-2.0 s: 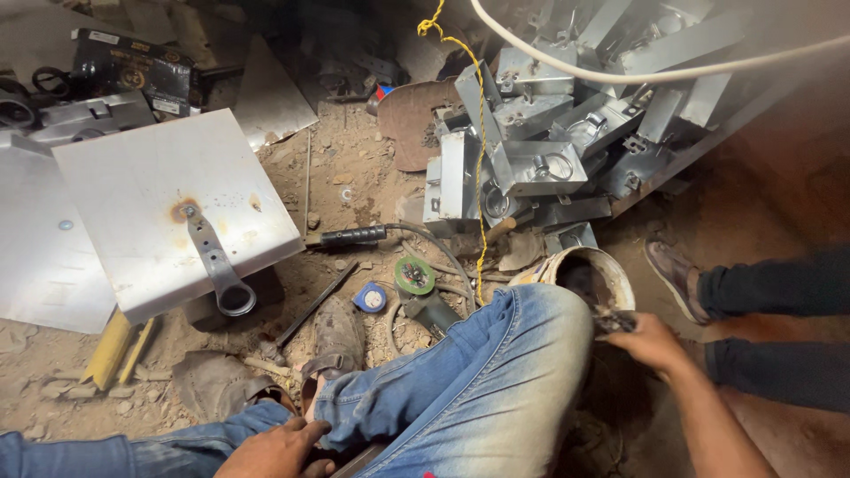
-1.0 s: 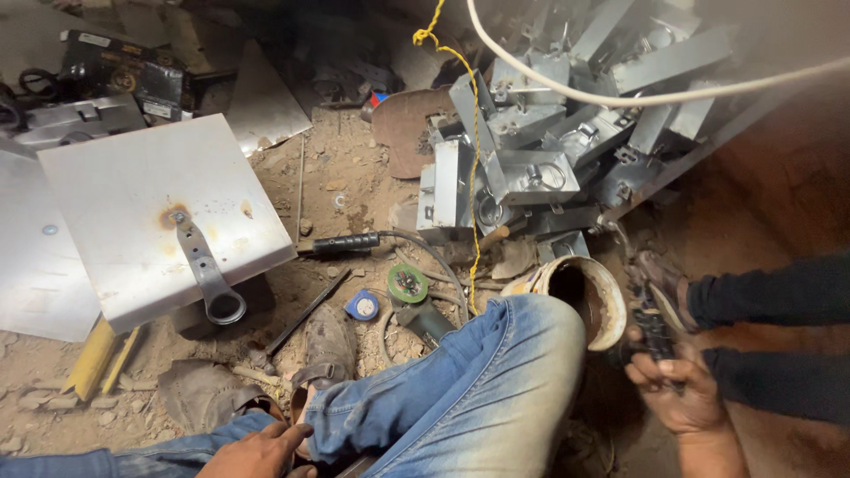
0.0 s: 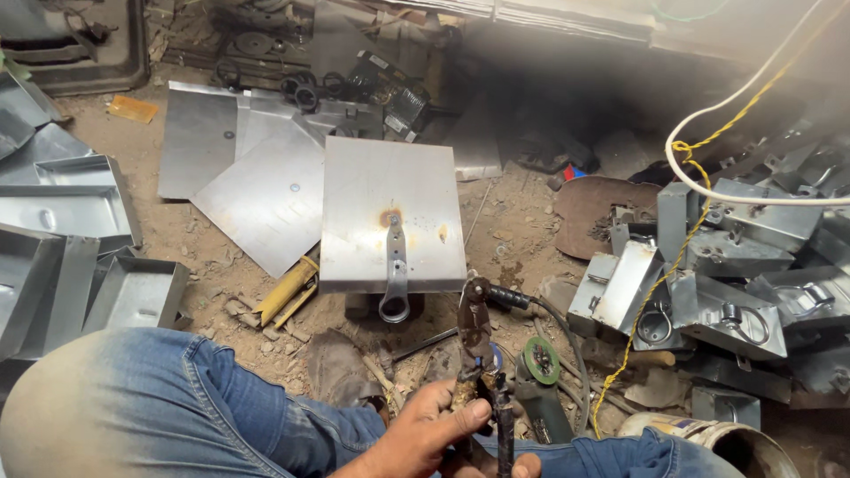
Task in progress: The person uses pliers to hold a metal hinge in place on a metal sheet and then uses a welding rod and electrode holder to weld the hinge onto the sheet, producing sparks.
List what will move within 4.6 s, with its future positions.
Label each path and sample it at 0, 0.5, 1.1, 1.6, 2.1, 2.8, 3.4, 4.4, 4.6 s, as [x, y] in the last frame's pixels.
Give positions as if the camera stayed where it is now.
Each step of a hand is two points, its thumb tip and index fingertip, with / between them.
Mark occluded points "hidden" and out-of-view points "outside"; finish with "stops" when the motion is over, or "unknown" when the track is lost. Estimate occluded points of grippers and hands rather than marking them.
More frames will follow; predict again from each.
locking pliers with black handles: [479, 372] [460, 365] [482, 385] [498, 392] [498, 397] [497, 398] [489, 398] [480, 403] [477, 395]
left hand: [484, 403]/[500, 401] [468, 402]/[482, 385] [462, 428]/[461, 387] [471, 422]/[470, 385] [477, 423]/[473, 396] [479, 429]/[471, 398] [473, 428]/[470, 400] [472, 427]/[476, 392] [465, 434]/[472, 378]
right hand: [507, 448]/[476, 410] [485, 435]/[464, 400] [471, 413]/[472, 378] [469, 410]/[473, 375] [468, 409]/[468, 376] [469, 413]/[465, 379] [464, 419]/[455, 386] [455, 431]/[439, 394] [456, 428]/[442, 390]

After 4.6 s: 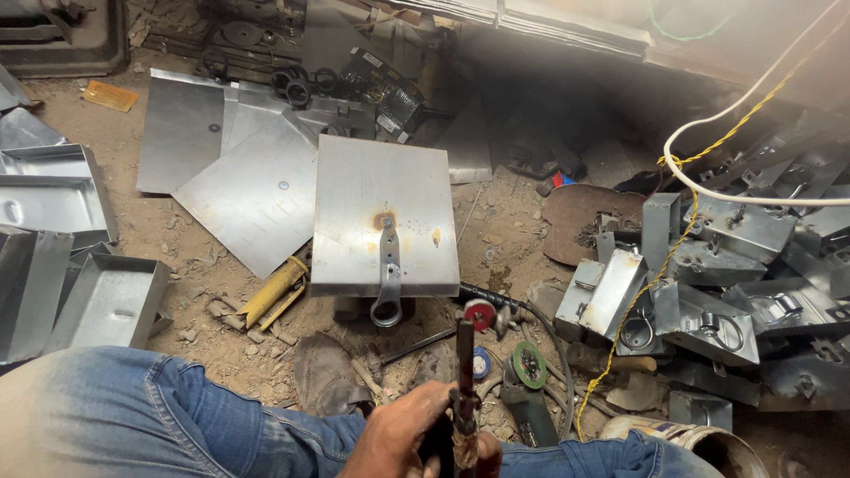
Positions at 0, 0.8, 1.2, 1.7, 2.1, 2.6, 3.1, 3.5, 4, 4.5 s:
locking pliers with black handles: [465, 401] [454, 385] [468, 377] [472, 382] [476, 385] [476, 385] [436, 354] [416, 354] [555, 378] outside
left hand: [453, 441]/[461, 384] [460, 428]/[439, 357] [471, 429]/[436, 375] [469, 437]/[444, 387] [472, 451]/[453, 398] [473, 451]/[455, 399] [450, 398]/[423, 352] [430, 380]/[420, 359] [446, 417]/[429, 363] [458, 418]/[441, 360]
right hand: [442, 434]/[428, 394] [439, 408]/[432, 375] [435, 412]/[423, 385] [440, 422]/[420, 402] [442, 431]/[419, 417] [441, 438]/[417, 429] [429, 401]/[418, 392] [415, 394]/[417, 376] [561, 446]/[571, 432] outside

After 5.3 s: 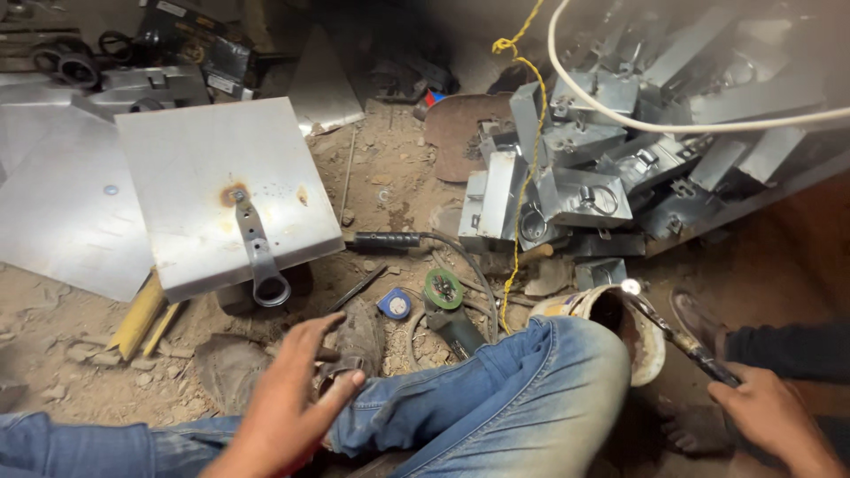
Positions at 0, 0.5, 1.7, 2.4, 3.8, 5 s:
locking pliers with black handles: [684, 341] [381, 307] [351, 326] [336, 338] [317, 343] [320, 352]
left hand: [364, 374]/[340, 310] [215, 280]/[211, 258] [191, 273]/[176, 261] [220, 295]/[209, 279] [230, 300]/[218, 279] [247, 305]/[259, 303]
right hand: [715, 390]/[726, 387] [422, 341]/[410, 300] [376, 367]/[356, 351] [368, 384]/[346, 351] [327, 385]/[334, 327] [332, 406]/[315, 384]

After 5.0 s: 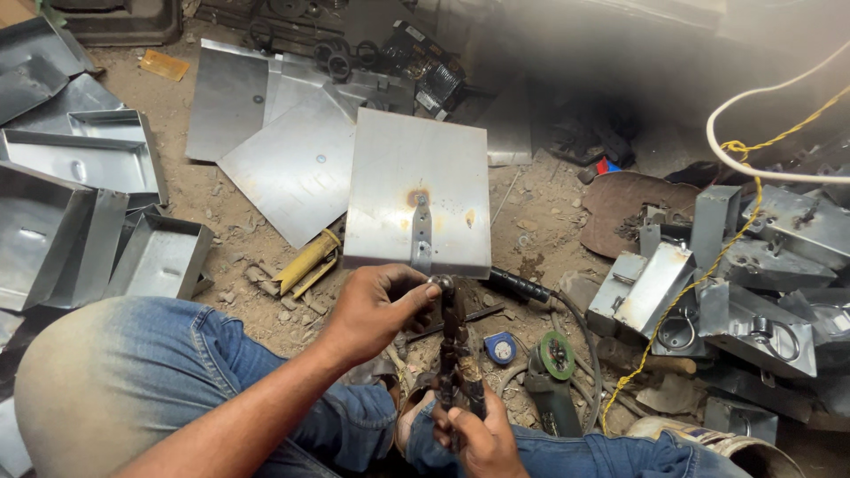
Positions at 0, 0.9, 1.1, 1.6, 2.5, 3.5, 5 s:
locking pliers with black handles: [456, 356] [495, 379] [489, 380] [468, 389] [468, 385] [472, 360] [438, 374]
left hand: [430, 291]/[435, 293] [435, 295]/[437, 288] [434, 295]/[436, 287] [442, 301]/[441, 281] [429, 309]/[432, 261] [463, 377]/[441, 340] [446, 398]/[445, 395]
right hand: [452, 411]/[439, 382] [531, 407]/[475, 394] [525, 411]/[470, 399] [508, 420]/[447, 412] [509, 417]/[443, 402] [500, 389]/[468, 375] [493, 365]/[505, 327]

